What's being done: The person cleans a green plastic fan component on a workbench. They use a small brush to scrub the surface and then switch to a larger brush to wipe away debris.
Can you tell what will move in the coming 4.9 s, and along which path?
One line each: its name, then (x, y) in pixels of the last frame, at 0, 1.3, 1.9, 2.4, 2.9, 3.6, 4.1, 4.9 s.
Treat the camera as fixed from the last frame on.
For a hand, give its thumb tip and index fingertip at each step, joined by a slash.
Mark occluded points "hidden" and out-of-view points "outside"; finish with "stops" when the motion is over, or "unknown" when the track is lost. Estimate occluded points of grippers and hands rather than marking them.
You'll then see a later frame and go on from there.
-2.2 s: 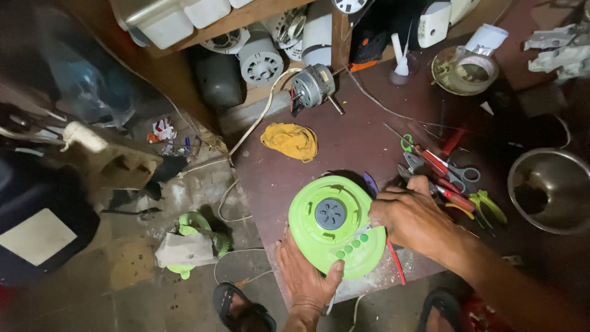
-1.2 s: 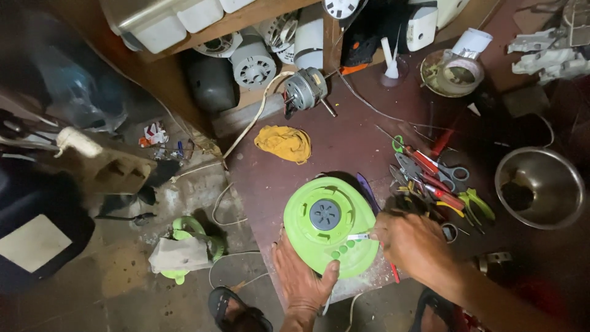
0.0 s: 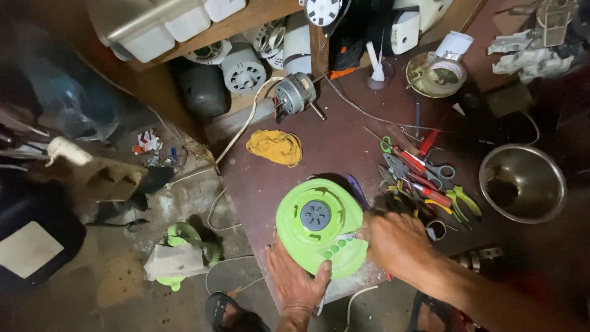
yellow utility knife: (365, 233) (362, 230) (361, 228) (362, 219) (359, 218) (357, 216) (358, 277) (354, 272)
right hand: (378, 243)/(368, 232) (376, 234)/(362, 227) (370, 232)/(357, 223) (384, 212)/(372, 226) (365, 214)/(367, 226) (358, 218)/(360, 228) (360, 284)/(359, 281) (350, 275)/(348, 269)

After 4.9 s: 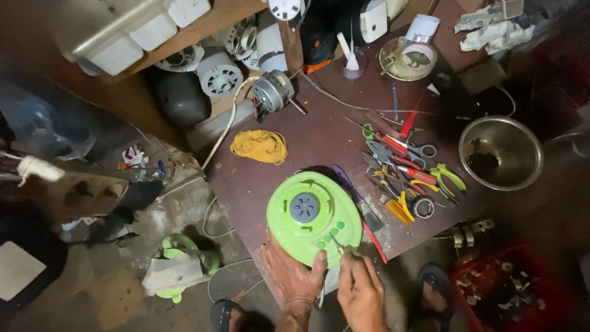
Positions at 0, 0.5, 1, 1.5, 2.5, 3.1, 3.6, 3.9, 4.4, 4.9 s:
yellow utility knife: (348, 258) (350, 257) (347, 256) (374, 221) (350, 189) (359, 201) (356, 230) (355, 232) (361, 234) (358, 211)
right hand: (345, 262)/(343, 256) (346, 261)/(344, 258) (344, 262)/(341, 264) (376, 234)/(356, 222) (355, 202)/(339, 214) (361, 215)/(348, 216) (370, 243)/(354, 226) (370, 256)/(353, 231) (370, 250)/(354, 230) (370, 217)/(360, 219)

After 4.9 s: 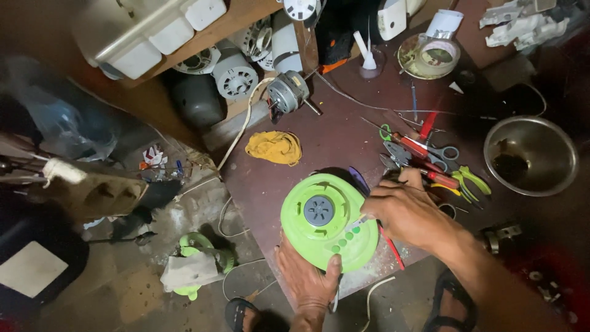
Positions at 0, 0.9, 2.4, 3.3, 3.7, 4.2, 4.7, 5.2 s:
green plastic blender base: (329, 223) (329, 222) (327, 222) (326, 219) (326, 223) (329, 224) (344, 224) (327, 230)
yellow utility knife: (374, 214) (362, 272) (342, 285) (326, 280) (343, 294) (367, 284) (378, 268) (388, 243)
left hand: (335, 256)/(286, 229) (336, 257)/(286, 229) (334, 257)/(285, 230) (323, 245)/(283, 232) (333, 257)/(283, 232) (324, 259)/(285, 232) (303, 198)/(294, 198) (286, 268)/(275, 261)
right hand: (387, 220)/(376, 223) (362, 267)/(360, 265) (345, 262)/(339, 261) (336, 257)/(329, 258) (355, 273)/(349, 267) (370, 272)/(362, 261) (385, 257)/(381, 250) (395, 229)/(391, 220)

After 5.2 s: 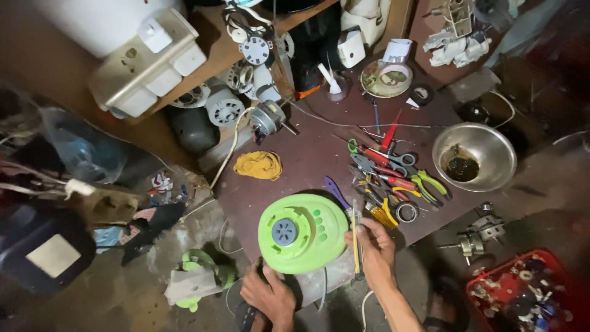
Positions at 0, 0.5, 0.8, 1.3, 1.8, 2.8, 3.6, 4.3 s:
yellow utility knife: (355, 242) (336, 288) (335, 278) (341, 268) (335, 265) stops
left hand: (266, 268)/(259, 263) (259, 264)/(261, 258) (262, 262)/(265, 272) (263, 260)/(250, 254) (270, 266)/(260, 246) stops
right hand: (359, 228)/(358, 221) (338, 276)/(334, 266) (335, 270)/(335, 256) (341, 269)/(338, 259) (333, 262)/(333, 252) (328, 261)/(330, 252) (334, 261)/(339, 260) (329, 257)/(335, 260)

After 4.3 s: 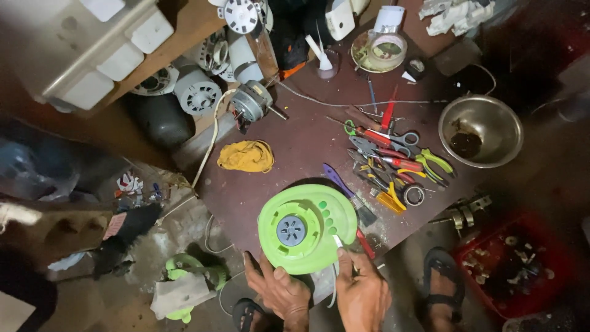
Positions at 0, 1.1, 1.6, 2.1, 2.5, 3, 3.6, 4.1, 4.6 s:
yellow utility knife: (346, 258) (337, 268) (339, 286) (330, 282) (331, 280) (332, 278) (333, 285) (322, 274) (324, 270)
right hand: (340, 254)/(345, 256) (336, 270)/(336, 271) (338, 266)/(335, 274) (330, 263)/(329, 267) (328, 259)/(328, 263) (325, 262)/(327, 269) (331, 257)/(330, 272) (325, 245)/(323, 254) (327, 239)/(323, 245)

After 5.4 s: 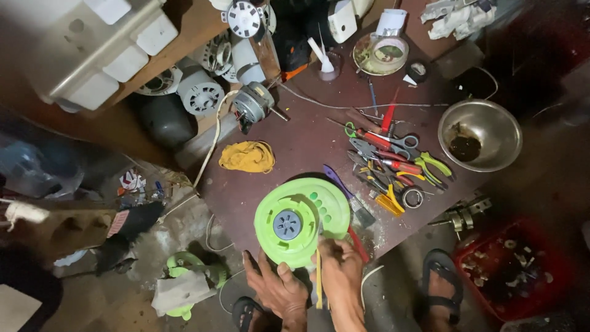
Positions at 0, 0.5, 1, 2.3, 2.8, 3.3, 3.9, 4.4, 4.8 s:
yellow utility knife: (319, 267) (325, 269) (322, 268) (324, 259) (334, 253) (335, 247) (333, 267) (327, 260) (331, 266)
left hand: (279, 266)/(262, 250) (280, 265)/(262, 250) (281, 265)/(262, 250) (288, 261)/(260, 249) (289, 259)/(259, 248) (290, 260)/(254, 250) (308, 252)/(257, 202) stops
right hand: (322, 242)/(318, 243) (325, 240)/(319, 247) (325, 237)/(318, 247) (324, 229)/(320, 229) (322, 224)/(322, 225) (323, 217)/(321, 221) (330, 236)/(327, 241) (326, 228)/(324, 231) (329, 239)/(324, 239)

